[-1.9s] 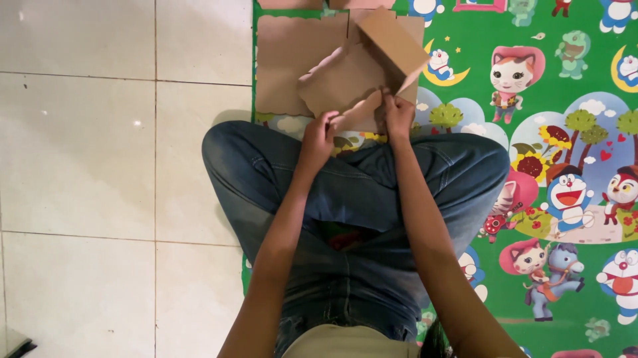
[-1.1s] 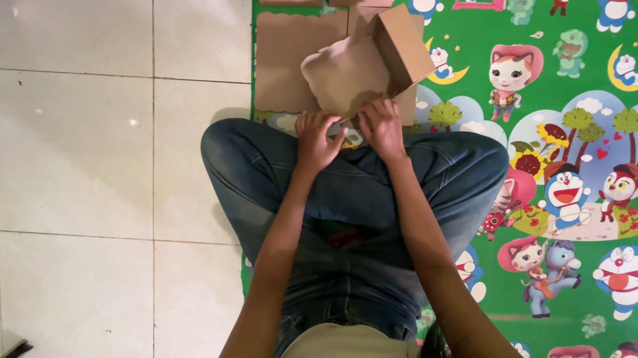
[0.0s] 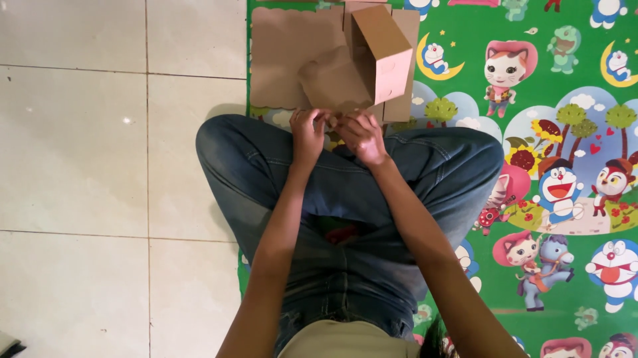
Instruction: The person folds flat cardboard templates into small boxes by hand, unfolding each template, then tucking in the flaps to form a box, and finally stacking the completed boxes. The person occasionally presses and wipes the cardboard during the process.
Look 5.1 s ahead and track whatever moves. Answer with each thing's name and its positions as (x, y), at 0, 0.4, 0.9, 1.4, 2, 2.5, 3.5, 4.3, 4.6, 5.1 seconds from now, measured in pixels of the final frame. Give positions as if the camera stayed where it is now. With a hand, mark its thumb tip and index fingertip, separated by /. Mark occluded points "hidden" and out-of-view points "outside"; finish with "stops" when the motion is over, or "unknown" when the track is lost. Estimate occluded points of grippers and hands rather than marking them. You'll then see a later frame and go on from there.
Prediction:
folded brown cardboard box: (361, 68) (362, 68) (362, 70) (362, 71) (359, 67) (361, 66) (361, 76) (359, 83) stops
left hand: (329, 117)/(330, 113) (330, 112)/(331, 112) (329, 112)/(329, 119) (327, 118)/(324, 121) (330, 115)/(327, 119) (329, 118)/(330, 118) (332, 130)/(326, 118) (319, 135)/(327, 128) (318, 135)/(326, 128) (321, 136)/(324, 140)
right hand: (334, 124)/(338, 131) (335, 128)/(336, 130) (334, 125)/(336, 128) (332, 130)/(336, 136) (333, 131)/(337, 137) (332, 127)/(337, 133) (333, 120)/(335, 120) (338, 136)/(334, 127) stops

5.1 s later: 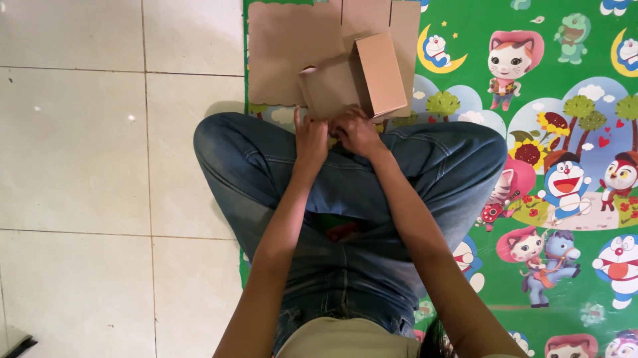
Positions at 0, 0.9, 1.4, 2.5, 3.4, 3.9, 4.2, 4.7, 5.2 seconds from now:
folded brown cardboard box: (357, 80) (357, 79) (358, 79) (361, 78) (375, 101) (355, 89) (357, 96) (367, 93) (368, 96)
left hand: (320, 130)/(323, 134) (318, 130)/(322, 128) (322, 125)/(322, 127) (333, 112)/(324, 106) (357, 136)/(344, 116) (346, 104)/(350, 110) (359, 114)/(357, 115) (380, 100)/(375, 97) (385, 103)/(380, 100)
right hand: (334, 134)/(334, 129) (335, 132)/(333, 128) (335, 129)/(333, 127) (336, 122)/(334, 120) (430, 79)/(432, 65) (343, 125)/(368, 96) (380, 111)/(378, 94) (387, 102)/(391, 92) (404, 94)/(397, 91)

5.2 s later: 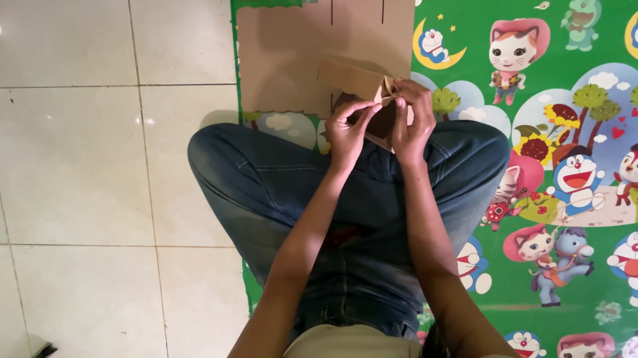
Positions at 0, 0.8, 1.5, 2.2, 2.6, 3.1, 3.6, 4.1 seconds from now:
folded brown cardboard box: (363, 100) (353, 110) (351, 109) stops
left hand: (381, 107)/(375, 104) (374, 116)/(366, 113) (376, 115)/(369, 111) (372, 112)/(365, 106) (369, 113)/(362, 110) (371, 116)/(365, 103) (377, 112)/(369, 97) (368, 108)/(367, 97)
right hand: (399, 97)/(392, 94) (388, 99)/(382, 99) (385, 99)/(381, 101) (381, 98)/(379, 99) (375, 100)/(374, 102) (375, 103)/(377, 106) (381, 101)/(380, 102) (362, 116)/(378, 90)

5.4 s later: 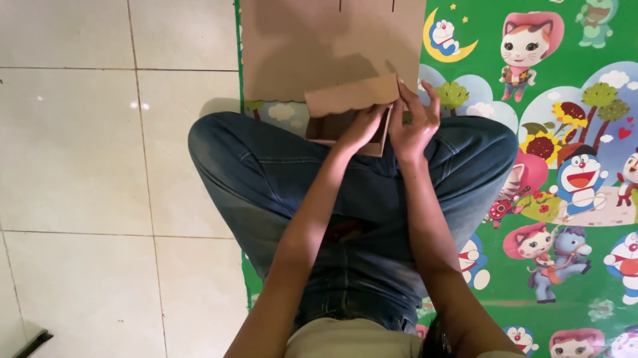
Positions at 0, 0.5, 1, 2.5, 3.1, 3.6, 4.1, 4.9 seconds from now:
folded brown cardboard box: (351, 111) (371, 108) (347, 68) (348, 71) (345, 71) (345, 73) (348, 99) (354, 95)
left hand: (384, 105)/(385, 98) (332, 120)/(321, 105) (304, 67)/(299, 46) (301, 70)/(306, 31) (302, 59)/(303, 16) (292, 66)/(304, 23) (299, 97)/(307, 77) (307, 93)/(308, 85)
right hand: (396, 96)/(400, 81) (430, 91)/(430, 78) (403, 46)/(402, 27) (397, 57)/(397, 24) (390, 48)/(392, 26) (390, 41)/(393, 21) (390, 109)/(384, 84) (398, 88)/(397, 92)

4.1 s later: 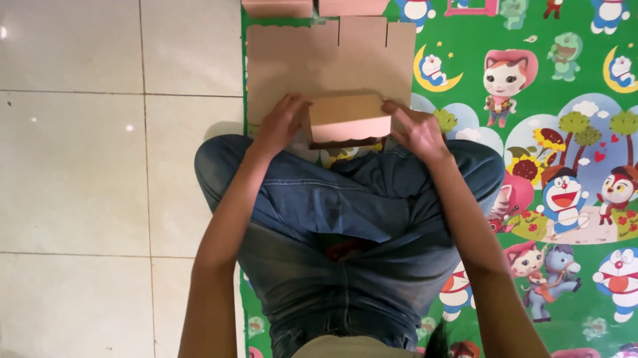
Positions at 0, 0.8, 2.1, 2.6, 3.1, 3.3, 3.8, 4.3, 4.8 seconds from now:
folded brown cardboard box: (348, 118) (353, 114) (353, 116) (355, 114) (353, 119) (352, 130) (348, 118) (363, 112) (350, 122)
left hand: (301, 115)/(310, 98) (309, 112)/(309, 104) (318, 119)/(323, 93) (324, 114)/(314, 87) (317, 110)/(314, 92) (312, 112)/(328, 105) (311, 109)/(319, 94) (336, 127)/(333, 102) (315, 112)/(323, 100)
right hand: (388, 128)/(382, 105) (394, 109)/(393, 113) (378, 122)/(383, 95) (392, 111)/(389, 97) (389, 109)/(389, 99) (379, 121)/(379, 105) (360, 132)/(373, 141) (345, 127)/(345, 105) (372, 119)/(386, 98)

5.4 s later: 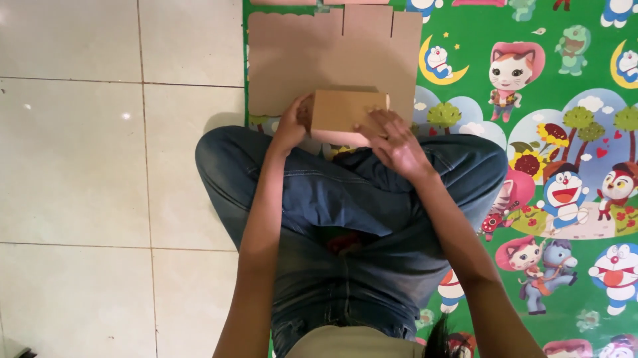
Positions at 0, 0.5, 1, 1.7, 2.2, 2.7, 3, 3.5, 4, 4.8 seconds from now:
folded brown cardboard box: (349, 116) (352, 118) (356, 118) (359, 113) (358, 113) (358, 111) (359, 110) (365, 163) (373, 205) (354, 155)
left hand: (308, 126)/(311, 91) (339, 120)/(312, 95) (342, 123)/(315, 97) (338, 116)/(319, 119) (337, 118)/(322, 116) (339, 104)/(324, 97) (343, 103)/(326, 90) (332, 178)/(303, 137) (329, 254)/(319, 173) (340, 171)/(308, 145)
right hand: (370, 140)/(357, 128) (374, 149)/(374, 113) (384, 111)/(396, 98) (385, 115)/(402, 104) (381, 113)/(390, 107) (384, 113)/(395, 97) (385, 111)/(394, 96) (414, 185)/(426, 135) (433, 243)/(445, 169) (399, 192)/(437, 128)

